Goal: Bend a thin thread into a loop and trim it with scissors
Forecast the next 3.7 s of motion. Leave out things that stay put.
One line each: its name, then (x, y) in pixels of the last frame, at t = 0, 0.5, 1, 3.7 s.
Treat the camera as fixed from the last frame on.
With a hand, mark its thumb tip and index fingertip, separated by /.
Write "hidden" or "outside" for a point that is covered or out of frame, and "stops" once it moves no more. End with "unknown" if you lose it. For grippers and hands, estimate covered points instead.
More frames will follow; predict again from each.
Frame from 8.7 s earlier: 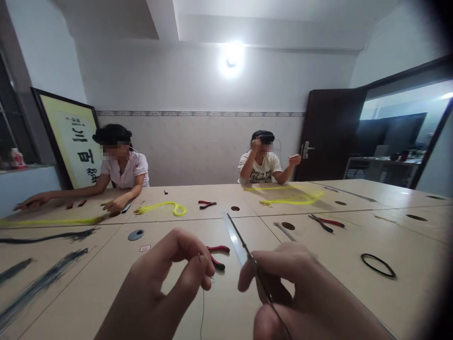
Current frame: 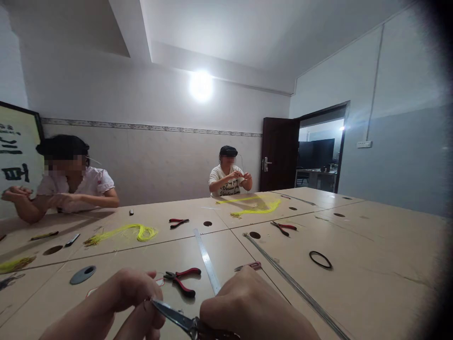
metal scissors: (193, 328) (227, 298) (210, 321) (246, 337)
right hand: outside outside outside outside/(242, 330)

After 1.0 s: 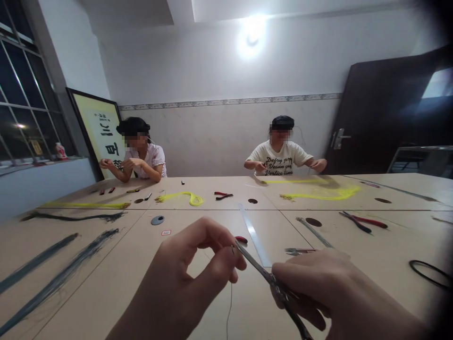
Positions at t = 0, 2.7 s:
metal scissors: (275, 285) (296, 308)
thin dark thread: (231, 297) outside
left hand: (233, 246)/(234, 259) (222, 276)/(229, 308)
right hand: outside/(293, 329) (300, 326)/(292, 301)

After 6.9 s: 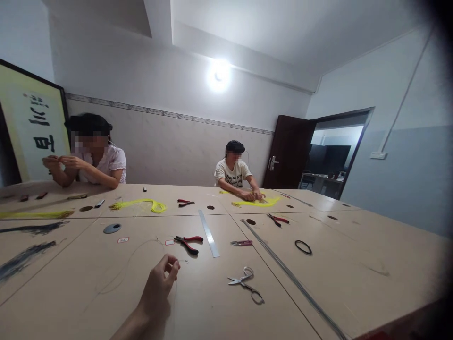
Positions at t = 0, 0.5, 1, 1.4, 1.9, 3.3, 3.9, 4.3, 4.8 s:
metal scissors: (244, 282) (244, 282) (244, 282) (241, 280) (245, 276) (208, 287) (236, 232) (210, 276) (227, 270)
thin dark thread: (133, 253) (134, 254) (134, 251) (135, 250) (133, 253) (132, 255) (140, 255) (140, 247) (140, 246)
left hand: (181, 258)/(180, 260) (180, 261)/(179, 263) (183, 260)/(182, 263) (182, 259)/(181, 263) (183, 261)/(182, 262) (181, 251)/(187, 247) (180, 252)/(182, 256) (180, 259)/(178, 262) (181, 256)/(184, 256)

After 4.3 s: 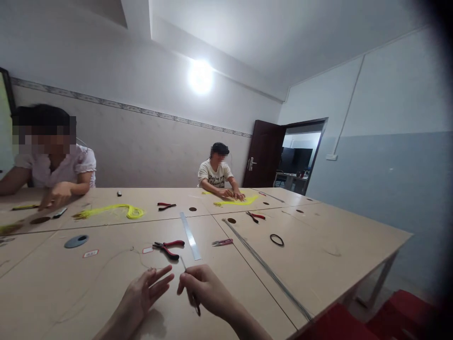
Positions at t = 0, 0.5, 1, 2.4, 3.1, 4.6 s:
metal scissors: (190, 284) (209, 274) (209, 281) hidden (293, 186) (202, 229)
thin dark thread: (110, 263) (110, 262) (105, 268) (101, 268) (112, 259) (169, 249)
left hand: (158, 270)/(157, 274) (160, 266)/(163, 266) (161, 265)/(165, 266) (161, 267)/(165, 267) (161, 273)/(164, 274) (174, 216)/(174, 222)
right hand: (178, 272)/(179, 282) (204, 277)/(206, 276) (206, 283)/(209, 278) unknown

